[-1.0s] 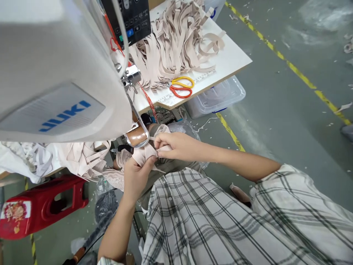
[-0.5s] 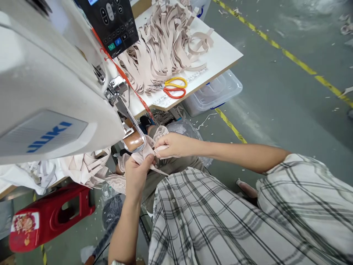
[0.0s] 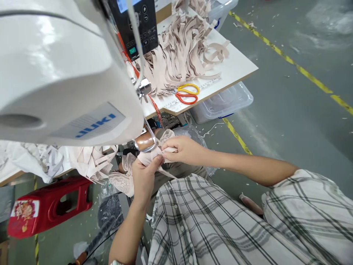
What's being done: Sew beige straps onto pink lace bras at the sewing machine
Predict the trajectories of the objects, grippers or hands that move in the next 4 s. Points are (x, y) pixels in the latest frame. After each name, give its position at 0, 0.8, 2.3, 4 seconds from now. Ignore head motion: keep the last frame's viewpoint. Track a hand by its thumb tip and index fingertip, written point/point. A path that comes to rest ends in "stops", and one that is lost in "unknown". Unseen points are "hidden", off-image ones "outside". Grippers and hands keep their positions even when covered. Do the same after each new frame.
pink lace bra piece with strap: (154, 152) (143, 151) (145, 148) (158, 144)
left hand: (160, 157)/(158, 152) (147, 163)/(146, 148) (148, 159)/(147, 141) (151, 149)/(140, 134)
right hand: (165, 155)/(164, 157) (146, 142)/(152, 142) (155, 138)/(147, 141) unknown

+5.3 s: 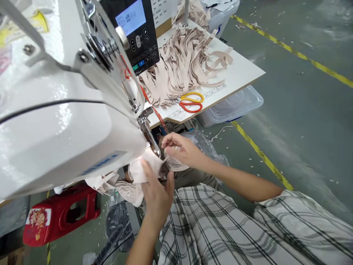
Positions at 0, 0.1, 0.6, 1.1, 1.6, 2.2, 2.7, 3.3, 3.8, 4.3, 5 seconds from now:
pink lace bra piece with strap: (154, 165) (162, 164) (180, 162) (170, 170) (169, 160) (163, 170) (161, 172) (158, 177) (156, 178) (154, 173) (155, 179)
red and yellow scissors: (187, 102) (187, 102) (187, 102) (187, 102) (187, 102) (192, 114) (182, 175) (186, 182) (183, 182) (172, 182) (193, 147)
left hand: (173, 174)/(146, 162) (186, 182)/(162, 168) (183, 193)/(180, 176) (162, 175)/(166, 183) (161, 172)/(164, 183) (150, 172)/(155, 181) (153, 174)/(157, 182) (144, 180)/(151, 182) (141, 181)/(147, 186) (144, 180)/(149, 186) (140, 181)/(146, 185)
right hand: (162, 151)/(161, 146) (167, 161)/(165, 157) (178, 187)/(181, 189) (169, 171)/(164, 165) (166, 177)/(164, 177) (191, 120)/(187, 111) (183, 183)/(174, 173) (189, 194)/(177, 181) (185, 194)/(173, 181) (171, 188)/(161, 179) (189, 153)/(184, 145)

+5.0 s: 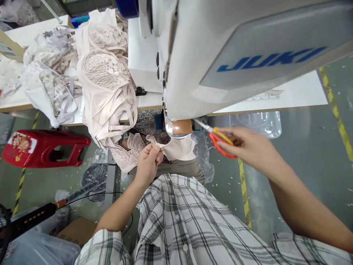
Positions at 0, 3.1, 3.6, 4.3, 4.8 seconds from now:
pink lace bra piece with strap: (175, 149) (180, 133) (183, 133) (186, 132) (185, 129)
red and yellow scissors: (218, 138) (243, 88) stops
left hand: (159, 144)/(161, 151) (180, 144)/(175, 122) (182, 143)/(175, 123) (178, 135)/(166, 121) (183, 146)/(168, 120)
right hand: (218, 140)/(214, 130) (190, 94)/(186, 96) (203, 101)/(202, 100) (208, 110)/(206, 111) (200, 130)/(199, 126)

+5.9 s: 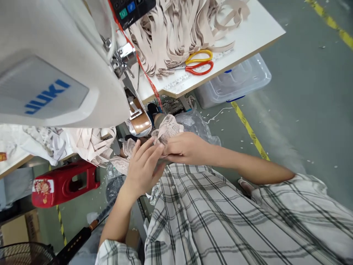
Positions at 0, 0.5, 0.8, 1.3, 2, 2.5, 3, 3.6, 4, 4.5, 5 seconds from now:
pink lace bra piece with strap: (165, 135) (156, 144) (152, 145) (153, 142) (173, 132) (154, 141) (171, 131) stops
pink lace bra piece: (124, 156) (124, 156) (124, 156) (124, 156) (124, 156) (124, 156) (116, 174) (192, 160) (172, 150) (149, 145) (144, 149)
left hand: (160, 162)/(163, 150) (151, 166)/(153, 173) (150, 167)/(153, 174) (150, 162)/(147, 158) (161, 149)/(157, 143) (156, 148)/(154, 143) (126, 179)/(130, 185) (165, 135)/(166, 143) (167, 139)/(168, 128) (146, 135)/(149, 124) (139, 137)/(138, 125)
right hand: (165, 155)/(166, 158) (164, 163)/(165, 165) (161, 164)/(162, 166) (157, 157)/(156, 158) (204, 114)/(206, 105) (168, 141)/(159, 132) (144, 174)/(135, 158) (180, 143)/(187, 144) (166, 51)/(169, 53) (167, 70)/(174, 65) (166, 78)/(167, 72)

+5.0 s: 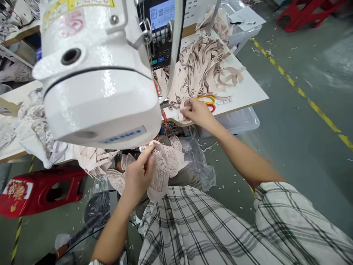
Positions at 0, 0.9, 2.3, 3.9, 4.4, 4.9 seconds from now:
beige strap: (183, 109) (189, 103) (201, 98) hidden hidden hidden
left hand: (153, 158)/(152, 145) (155, 156)/(153, 143) (156, 158)/(157, 146) (148, 150)/(152, 144) stops
right hand: (182, 111)/(183, 106) (190, 110)/(192, 108) (197, 100)/(198, 105) unknown

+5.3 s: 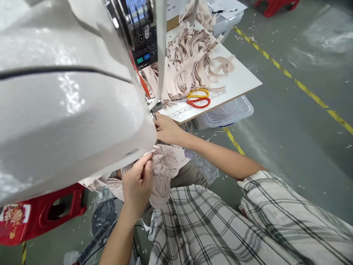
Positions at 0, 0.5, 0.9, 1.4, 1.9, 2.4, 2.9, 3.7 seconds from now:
pink lace bra piece: (161, 177) (157, 173) (154, 172) (150, 174) (148, 174) (149, 172) stops
left hand: (149, 163)/(151, 154) (143, 165)/(146, 158) (138, 166)/(141, 159) (136, 165)/(136, 159) (138, 161)/(140, 156) (137, 160)/(141, 154) (137, 161)/(141, 155) (132, 161)/(134, 157)

